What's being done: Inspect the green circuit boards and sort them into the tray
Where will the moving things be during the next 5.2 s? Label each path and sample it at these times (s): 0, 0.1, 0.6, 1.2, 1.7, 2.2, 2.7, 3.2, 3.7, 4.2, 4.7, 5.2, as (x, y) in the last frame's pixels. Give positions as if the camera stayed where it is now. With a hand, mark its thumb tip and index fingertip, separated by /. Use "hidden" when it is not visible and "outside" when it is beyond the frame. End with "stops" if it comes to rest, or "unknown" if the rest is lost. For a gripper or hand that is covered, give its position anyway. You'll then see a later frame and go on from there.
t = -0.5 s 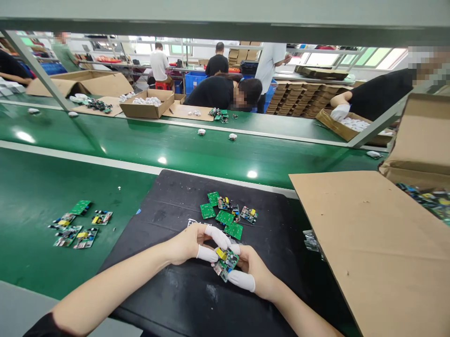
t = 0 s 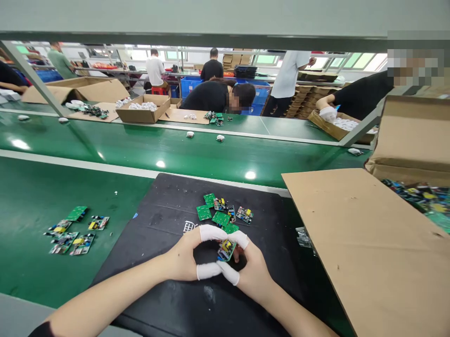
green circuit board with yellow transformer: (226, 250) (225, 253) (223, 255) (220, 249) (201, 216) (173, 210) (149, 205) (128, 200) stops
green circuit board with yellow transformer: (231, 228) (231, 228) (231, 228) (231, 228) (229, 231) (230, 231) (229, 230) (224, 243) (222, 249) (220, 246) (219, 249) (217, 252)
left hand: (220, 266)/(225, 237) (223, 269)/(229, 245) (219, 255)/(227, 249) (210, 248)/(218, 241) (193, 215)/(200, 210) (133, 193)/(130, 194) (138, 189)/(135, 190) (216, 253)/(221, 228) (214, 259)/(221, 236) (213, 257)/(221, 237) (218, 260)/(216, 239) (219, 263)/(214, 242)
right hand: (220, 258)/(222, 240) (223, 256)/(222, 248) (228, 251)/(226, 252) (227, 252)/(228, 258) (238, 236)/(232, 231) (240, 224)/(236, 223) (230, 231)/(231, 221) (235, 244)/(232, 253) (223, 262)/(225, 233) (223, 251)/(223, 233) (220, 255)/(223, 235) (219, 257)/(220, 239)

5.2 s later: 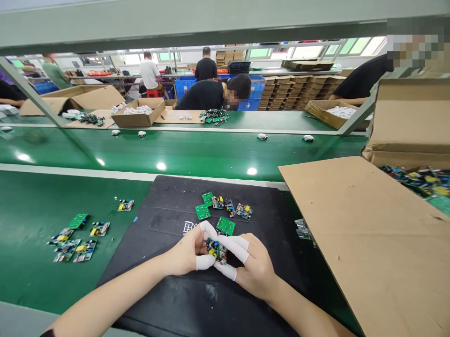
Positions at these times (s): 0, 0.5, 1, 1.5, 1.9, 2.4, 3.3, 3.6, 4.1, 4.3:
green circuit board with yellow transformer: (217, 250) (217, 251) (216, 251) (219, 243) (208, 247) (206, 247) (203, 248) (203, 247) (209, 246) (209, 246)
left hand: (218, 261)/(213, 240) (216, 260)/(213, 240) (217, 265)/(213, 241) (217, 246)/(213, 230) (212, 254)/(213, 242) (222, 246)/(223, 246) (198, 249)/(208, 241) (200, 251)/(207, 240) (207, 253)/(209, 238) (208, 255)/(210, 239)
right hand: (218, 255)/(217, 238) (216, 257)/(219, 239) (217, 257)/(218, 240) (223, 253)/(222, 229) (237, 227)/(231, 231) (234, 228)/(228, 234) (222, 241)/(220, 243) (221, 239)/(217, 241) (218, 241)/(214, 242) (218, 243)/(214, 244)

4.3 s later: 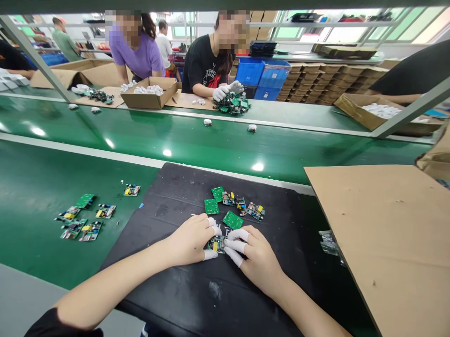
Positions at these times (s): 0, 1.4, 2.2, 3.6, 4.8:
green circuit board with yellow transformer: (217, 244) (217, 245) (218, 245) (236, 282) (218, 230)
left hand: (214, 252)/(217, 236) (215, 251)/(219, 236) (214, 250)/(220, 236) (235, 299)/(244, 265) (216, 233)/(218, 219)
right hand: (227, 243)/(223, 243) (227, 244)/(225, 249) (236, 238)/(231, 242) (246, 295)/(237, 273) (237, 246)/(241, 246)

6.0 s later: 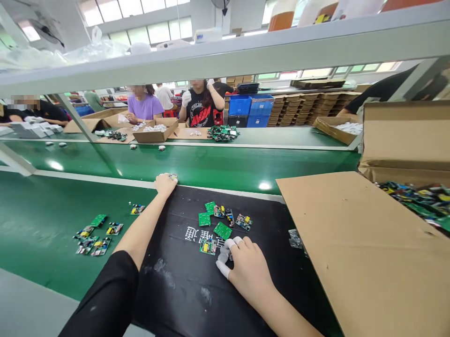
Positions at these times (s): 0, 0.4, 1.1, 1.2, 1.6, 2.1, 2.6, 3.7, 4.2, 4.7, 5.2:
green circuit board with yellow transformer: (208, 247) (208, 247) (209, 248) (206, 248) (204, 238) (210, 250) (210, 251) (212, 257) (209, 256) (208, 250) (205, 251)
circuit board with white coating: (173, 177) (182, 205) stops
translucent grey plastic piece: (224, 255) (224, 255) (221, 256) (220, 258) (218, 257) (222, 251) (221, 252) (229, 244) (226, 249) (227, 240) (222, 246)
left hand: (177, 177)/(171, 176) (181, 211)/(180, 196) (204, 250)/(209, 238) (203, 250)/(209, 239) (199, 243)/(205, 229) (203, 255)/(209, 241) (204, 258)/(209, 244) (206, 260)/(208, 248) (206, 260)/(209, 245) (205, 254)/(210, 240) (199, 249)/(202, 231)
right hand: (222, 256)/(226, 246) (228, 254)/(230, 250) (233, 258)/(224, 256) (230, 262)/(221, 255) (223, 257)/(217, 250) (221, 249)/(216, 244) (220, 247)/(215, 244) (226, 242)/(221, 237) (223, 248)/(218, 246) (225, 239)/(221, 236) (219, 245)/(216, 243)

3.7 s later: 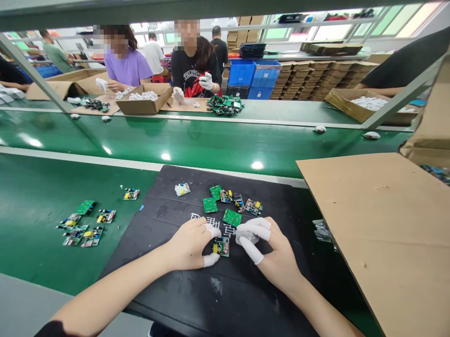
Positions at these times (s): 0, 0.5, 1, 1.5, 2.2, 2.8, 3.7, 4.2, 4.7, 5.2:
green circuit board with yellow transformer: (221, 246) (218, 245) (218, 241) (217, 246) (226, 257) (227, 260) (228, 262) (228, 258) stops
translucent grey plastic piece: (245, 238) (237, 239) (241, 231) (233, 235) (237, 236) stops
left hand: (215, 249)/(217, 237) (214, 250)/(217, 234) (215, 245)/(220, 231) (213, 248)/(217, 229) (223, 267)/(220, 243) (226, 275)/(223, 246) (226, 270)/(223, 253) (226, 268)/(223, 250) (228, 267)/(223, 252) (220, 260)/(224, 258)
right hand: (242, 235)/(237, 231) (234, 238)/(229, 236) (238, 230)/(234, 227) (230, 236)/(227, 232) (236, 260)/(218, 249) (228, 270)/(216, 250) (231, 271)/(225, 263) (231, 269)/(221, 258) (231, 271)/(224, 259) (230, 267)/(221, 254)

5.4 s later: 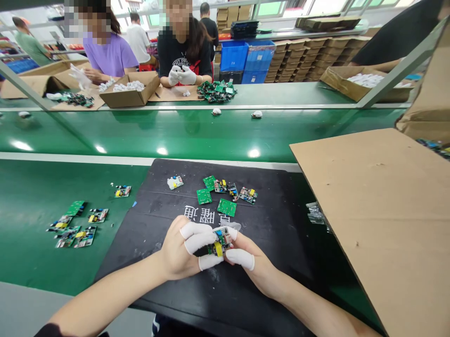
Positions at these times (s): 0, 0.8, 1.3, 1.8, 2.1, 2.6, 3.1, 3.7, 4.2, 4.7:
green circuit board with yellow transformer: (219, 242) (219, 248) (221, 250) (220, 250) (220, 250) (219, 250) (219, 253) (220, 257) (220, 260) (205, 227)
left hand: (219, 250)/(213, 239) (218, 255)/(215, 245) (221, 265)/(217, 239) (222, 266)/(217, 240) (221, 265)/(217, 240) (220, 263)/(217, 240) (221, 267)/(219, 243) (221, 272)/(221, 247) (219, 274)/(221, 245) (194, 227)/(211, 211)
right hand: (225, 251)/(219, 245) (219, 248)/(213, 247) (217, 258)/(206, 235) (219, 259)/(206, 236) (220, 259)/(205, 236) (216, 259)/(206, 238) (217, 261)/(209, 239) (219, 269)/(209, 244) (225, 265)/(211, 246) (239, 230)/(228, 223)

